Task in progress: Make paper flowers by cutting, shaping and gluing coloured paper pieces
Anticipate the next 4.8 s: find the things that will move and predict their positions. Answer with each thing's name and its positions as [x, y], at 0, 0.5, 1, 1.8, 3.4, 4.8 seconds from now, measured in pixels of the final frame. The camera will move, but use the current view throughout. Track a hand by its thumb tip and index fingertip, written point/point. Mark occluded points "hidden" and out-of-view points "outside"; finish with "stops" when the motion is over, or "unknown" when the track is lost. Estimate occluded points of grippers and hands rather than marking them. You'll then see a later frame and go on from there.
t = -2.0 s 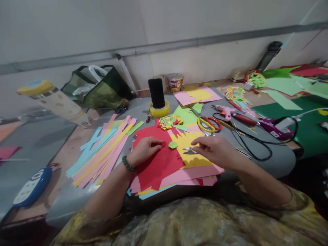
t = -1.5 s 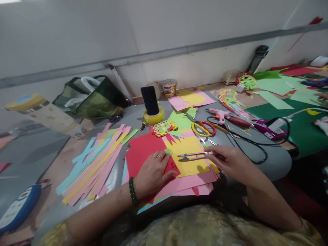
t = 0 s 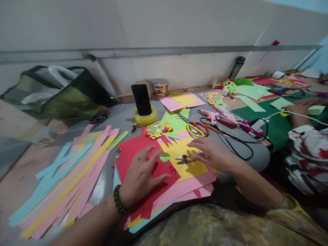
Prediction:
pink hot glue gun: [209, 116] [209, 116] [209, 116] [209, 116] [209, 116] [216, 111]
yellow fringed paper circle: hidden hidden hidden [150, 153] [156, 157] [158, 156]
left hand: [164, 169]/[158, 149] [150, 156]/[141, 139] [154, 157]/[152, 149] [151, 153]/[147, 148] [152, 165]/[157, 164] [150, 167]/[157, 167]
right hand: [191, 152]/[186, 146] [181, 156]/[180, 152] [163, 121]/[164, 119] [157, 149]/[155, 148] [208, 126]/[212, 134] [206, 120]/[209, 128]

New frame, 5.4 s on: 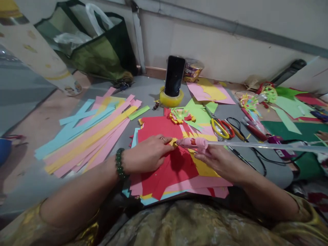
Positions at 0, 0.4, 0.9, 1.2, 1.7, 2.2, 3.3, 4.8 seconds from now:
pink hot glue gun: [196, 144] [194, 143] [196, 144] [199, 144] [230, 117] [221, 121] [212, 124] [204, 124]
yellow fringed paper circle: [174, 143] [173, 143] [174, 143] [174, 142] [174, 142] [174, 142] [183, 138] [182, 140]
left hand: [164, 154]/[175, 151] [164, 154]/[175, 152] [165, 154]/[175, 151] [165, 154]/[175, 152] [167, 144]/[170, 146] [168, 140]/[168, 142] [173, 136]/[171, 139] [175, 138]/[170, 140]
right hand: [192, 153]/[184, 148] [191, 154]/[180, 145] [193, 154]/[181, 145] [194, 153]/[189, 153] [203, 127]/[205, 131] [196, 131]/[199, 131] [192, 134]/[195, 133] [188, 135]/[196, 135]

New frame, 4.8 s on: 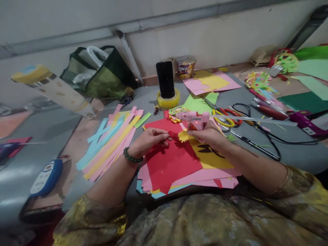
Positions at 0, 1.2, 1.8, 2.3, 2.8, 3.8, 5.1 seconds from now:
pink hot glue gun: [192, 119] [192, 120] [192, 121] [202, 113] [202, 113] [192, 121] [192, 121]
small red paper circle: [171, 135] hidden [182, 137] [182, 138] [181, 138] [184, 138] [184, 138]
left hand: [173, 137]/[171, 139] [176, 142]/[187, 138] [184, 137]/[180, 142] [178, 138]/[179, 142] [177, 138]/[178, 140] [180, 138]/[181, 141] [181, 137]/[181, 140]
right hand: [186, 132]/[193, 130] [183, 136]/[188, 131] [184, 135]/[191, 135] [191, 123]/[197, 127] [191, 123]/[194, 125] [186, 135]/[188, 135] [185, 134]/[187, 134]

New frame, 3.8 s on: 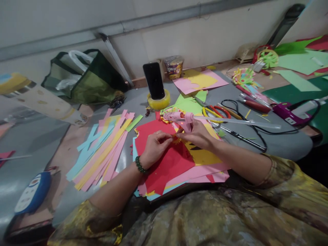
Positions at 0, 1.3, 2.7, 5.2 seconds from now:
yellow fringed paper circle: [177, 139] [177, 139] [176, 136] [167, 136]
small red paper circle: [176, 137] [175, 137] [176, 136] [166, 136]
left hand: [171, 138]/[173, 141] [173, 137]/[173, 140] [173, 135]/[171, 139] [157, 141]/[164, 143]

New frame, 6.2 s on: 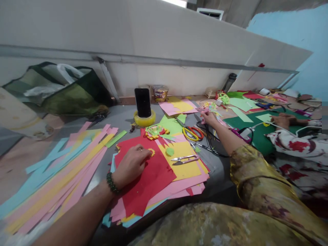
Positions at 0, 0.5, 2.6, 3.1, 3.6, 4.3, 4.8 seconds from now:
pink hot glue gun: [205, 113] [214, 105] hidden hidden [199, 11] [231, 133] [243, 126]
left hand: [142, 158]/[148, 163] [144, 155]/[151, 156] unknown
right hand: [198, 115]/[200, 115] [207, 106]/[207, 111] [249, 166]/[242, 162] [189, 231]/[171, 217] outside [235, 150]/[228, 146] [237, 130]/[240, 133]

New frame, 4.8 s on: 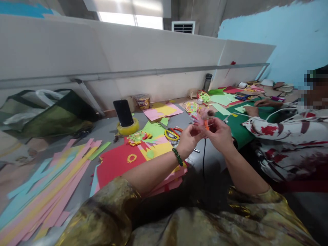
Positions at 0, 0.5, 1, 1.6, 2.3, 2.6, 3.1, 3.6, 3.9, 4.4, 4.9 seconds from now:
pink hot glue gun: [203, 119] [204, 115] [196, 118] [191, 123] [190, 121] [190, 120] [191, 111] [194, 121] [195, 115] [188, 120] [188, 121]
left hand: [213, 132]/[201, 131] [218, 136]/[210, 128] [193, 170]/[191, 171] [122, 166]/[125, 165] [112, 158]/[109, 161] [111, 157]/[108, 161] [165, 134]/[167, 134] [179, 131]/[182, 124] [172, 149]/[172, 148] [136, 150]/[124, 162] [109, 153]/[102, 161]
right hand: [198, 124]/[205, 126] [202, 131]/[205, 128] [192, 123]/[198, 127] [190, 130]/[192, 128] [188, 126]/[190, 125] [186, 125]/[188, 123] [188, 118]/[191, 123] [189, 129]/[191, 132] [190, 121]/[195, 128] [184, 125]/[186, 124] [187, 128]/[195, 131]

